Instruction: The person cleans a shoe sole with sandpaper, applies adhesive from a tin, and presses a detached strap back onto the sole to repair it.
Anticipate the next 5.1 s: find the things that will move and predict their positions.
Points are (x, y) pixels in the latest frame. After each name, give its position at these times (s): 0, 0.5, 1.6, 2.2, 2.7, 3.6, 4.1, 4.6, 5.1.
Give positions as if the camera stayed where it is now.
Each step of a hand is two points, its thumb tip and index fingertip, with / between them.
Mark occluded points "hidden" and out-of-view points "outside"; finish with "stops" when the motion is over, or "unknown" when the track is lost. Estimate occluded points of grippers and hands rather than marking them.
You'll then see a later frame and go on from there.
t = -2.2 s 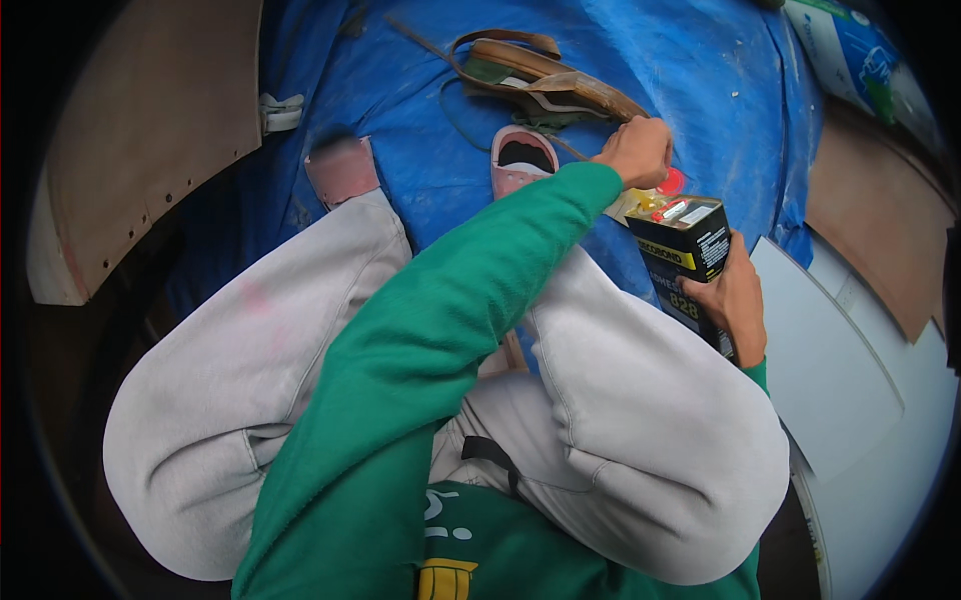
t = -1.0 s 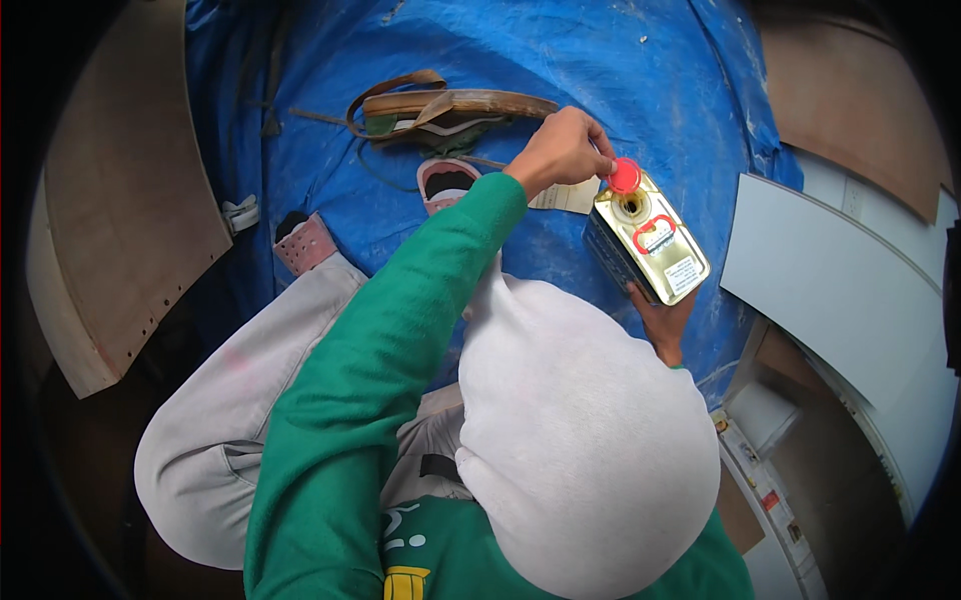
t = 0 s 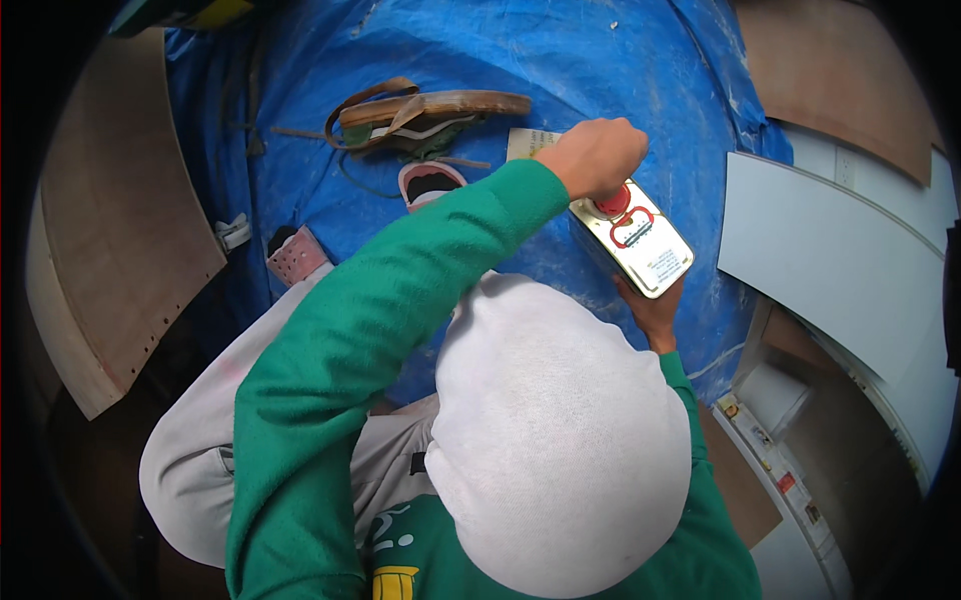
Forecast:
black and yellow adhesive tin: (634, 240) (640, 247) (626, 225) (640, 260) (647, 268) (644, 266) (642, 297) (639, 266) (633, 268)
red tin cap: (613, 199) (615, 211) (625, 193) (644, 230) (653, 237) (656, 241) (651, 237) (647, 233) (638, 236)
left hand: (604, 172)/(615, 169) (635, 182)/(637, 179) (580, 175)/(585, 167) (593, 174)/(630, 172) (605, 189)/(629, 188) (608, 192)/(633, 189) (610, 235)/(623, 214) (587, 196)/(625, 191) (586, 200)/(620, 193)
right hand: (615, 280)/(655, 247) (616, 282)/(642, 256) (598, 274)/(655, 235) (587, 274)/(649, 256) (591, 283)/(653, 268) (586, 277)/(649, 264) (581, 283)/(643, 270) stops

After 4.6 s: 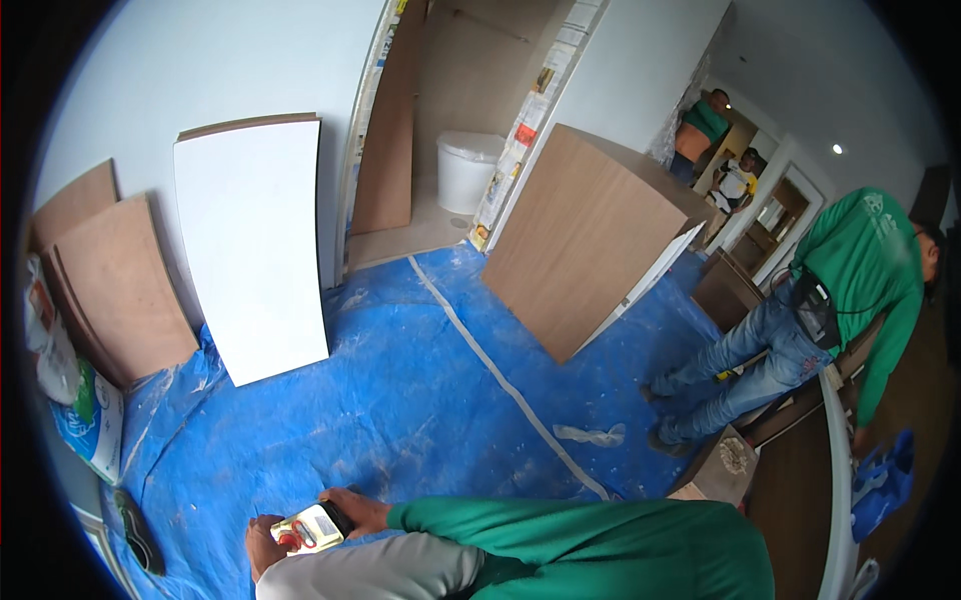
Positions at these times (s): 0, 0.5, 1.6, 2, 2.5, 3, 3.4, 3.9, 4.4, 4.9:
black and yellow adhesive tin: (312, 528) (316, 530) (307, 504) (291, 488) stops
red tin cap: (288, 538) (293, 543) (303, 527) (297, 514) stops
left hand: (297, 548)/(284, 524) (300, 548)/(287, 526) (301, 525)/(288, 507) (292, 504)/(277, 498) (293, 505)/(282, 502) (284, 516)/(284, 506) (290, 520)/(287, 508) (282, 521)/(283, 511) (281, 517)/(282, 509) (266, 505)/(269, 500)
right hand: (351, 537)/(324, 496) (353, 537)/(325, 497) (334, 495)/(311, 460) (348, 509)/(329, 468) (352, 527)/(322, 493) (346, 541)/(320, 508) (339, 555)/(321, 515) (307, 570)/(288, 539) (314, 555)/(305, 532) (296, 543)/(280, 525)

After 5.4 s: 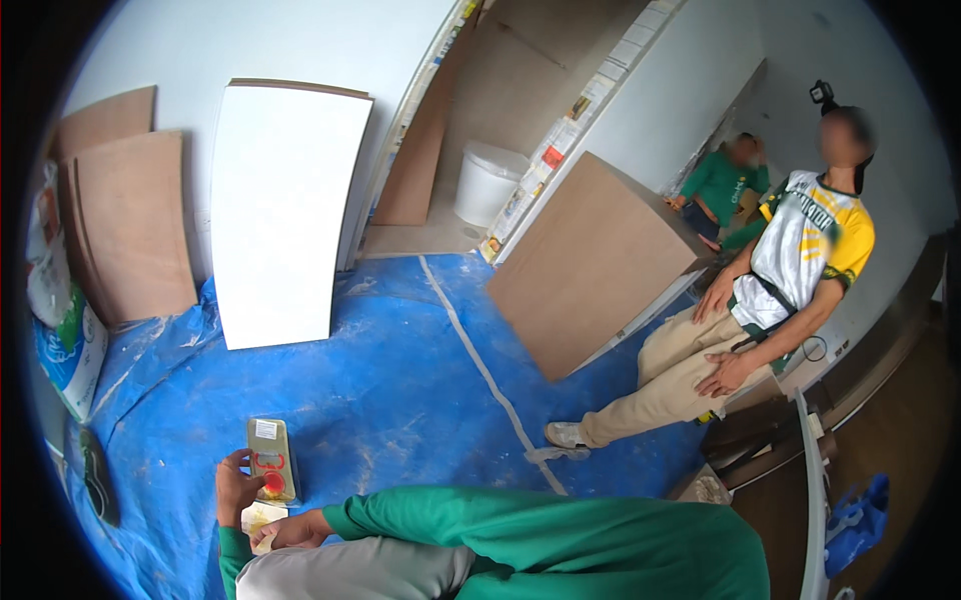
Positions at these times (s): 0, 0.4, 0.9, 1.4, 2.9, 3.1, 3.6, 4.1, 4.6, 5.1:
black and yellow adhesive tin: (273, 460) (273, 460) (273, 454) (265, 467) (258, 486) stops
green sneaker with brown sole and loose strap: (223, 599) (223, 599) (223, 599) (223, 599) outside outside outside outside outside outside
left hand: (266, 482)/(244, 455) (257, 476)/(231, 446) (276, 477)/(249, 453) (247, 476)/(225, 459) outside outside outside outside outside outside
right hand: (267, 559)/(242, 545) (269, 557)/(257, 533) (291, 569)/(278, 553) (292, 555)/(272, 533) (293, 534)/(268, 512) (290, 529)/(266, 508) (288, 532)/(264, 511) outside/(239, 598) outside outside

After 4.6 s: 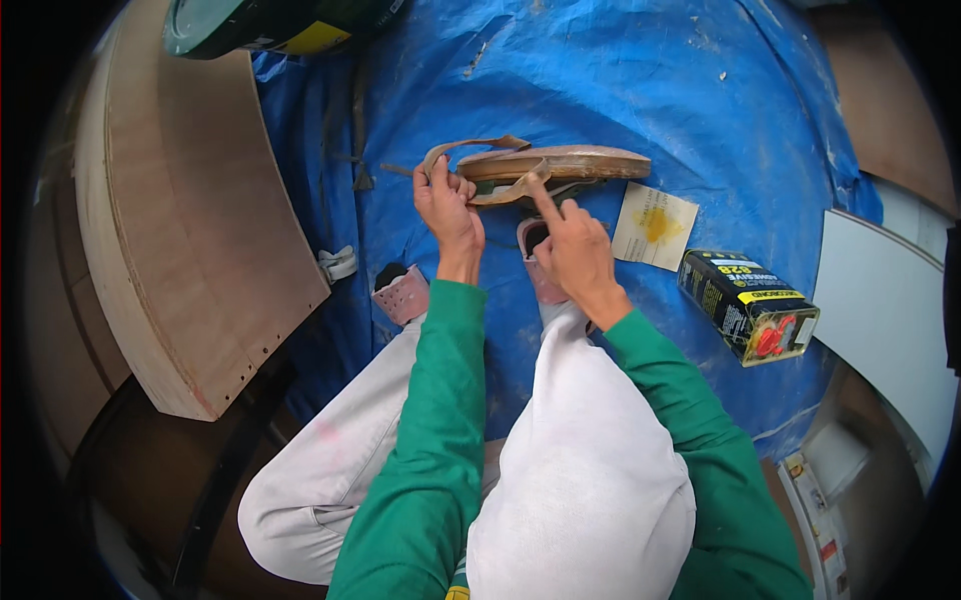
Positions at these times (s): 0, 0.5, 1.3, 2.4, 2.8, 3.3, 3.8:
left hand: (441, 156)/(444, 160) (440, 182)/(454, 174) (452, 179)/(460, 157) (437, 171)/(442, 149) (426, 169)/(436, 152) (452, 184)/(442, 157) (456, 191)/(431, 171)
right hand: (550, 244)/(535, 179) (541, 248)/(534, 179) (536, 251)/(551, 172) (512, 239)/(533, 161) (622, 255)/(655, 223) (654, 264)/(666, 231) (737, 300)/(726, 248)

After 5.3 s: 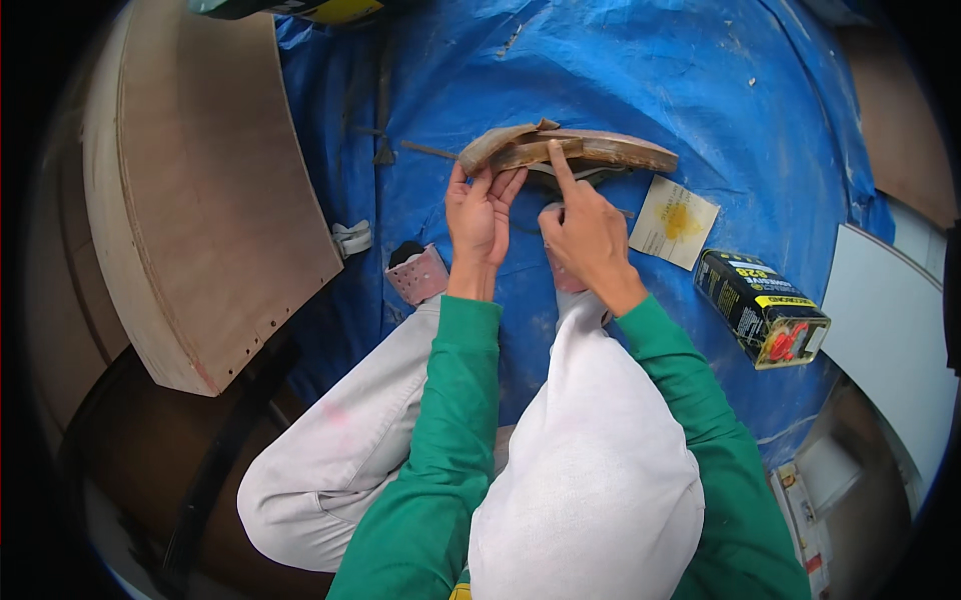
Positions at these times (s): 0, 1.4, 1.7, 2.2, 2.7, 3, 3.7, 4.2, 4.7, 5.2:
left hand: (480, 163)/(481, 145) (479, 163)/(488, 147) (456, 160)/(492, 154) (472, 160)/(501, 160) (480, 147)/(504, 148) (455, 148)/(474, 149) (477, 151)/(465, 137) (461, 165)/(453, 150) (463, 169)/(453, 147) (476, 167)/(464, 145)
right hand: (547, 216)/(542, 148) (533, 220)/(528, 155) (522, 231)/(510, 169) (533, 219)/(507, 179) (585, 198)/(549, 143) (655, 267)/(674, 229) (684, 268)/(691, 232) (745, 300)/(751, 262) (747, 293)/(738, 257) (523, 180)/(496, 161)

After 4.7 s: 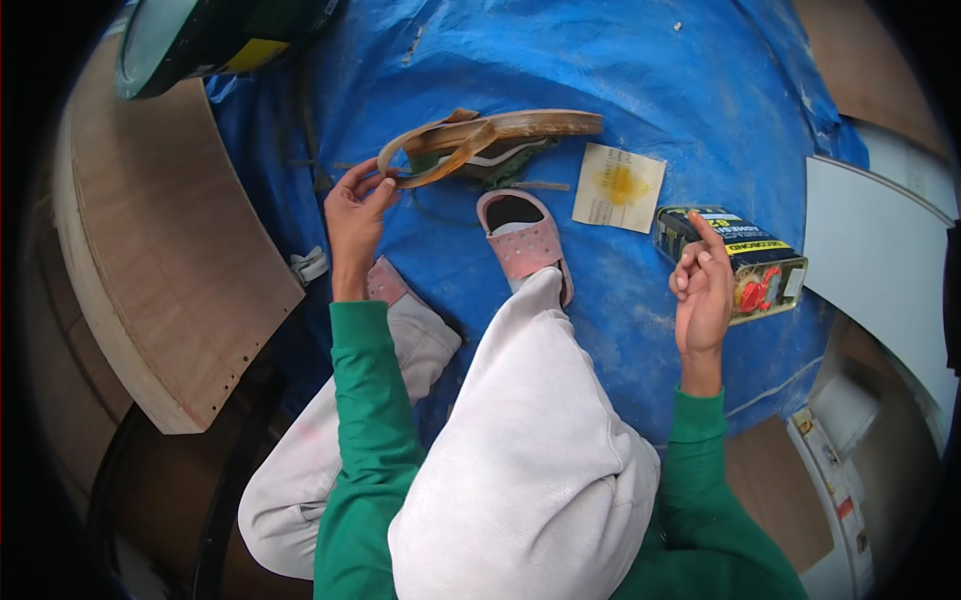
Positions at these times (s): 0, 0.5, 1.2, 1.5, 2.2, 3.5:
green sneaker with brown sole and loose strap: (495, 142) (503, 137) (496, 140) (504, 136) (491, 141) (476, 144)
left hand: (396, 177)/(386, 158) (406, 173)/(395, 154) (407, 179)/(392, 156) (414, 178)/(403, 154) (407, 170)/(392, 149) (461, 143)/(448, 104)
right hand: (706, 251)/(692, 214) (449, 177)/(425, 163) (462, 216)/(457, 158) (439, 178)/(443, 172) (467, 226)/(451, 161) (523, 102)/(539, 121)

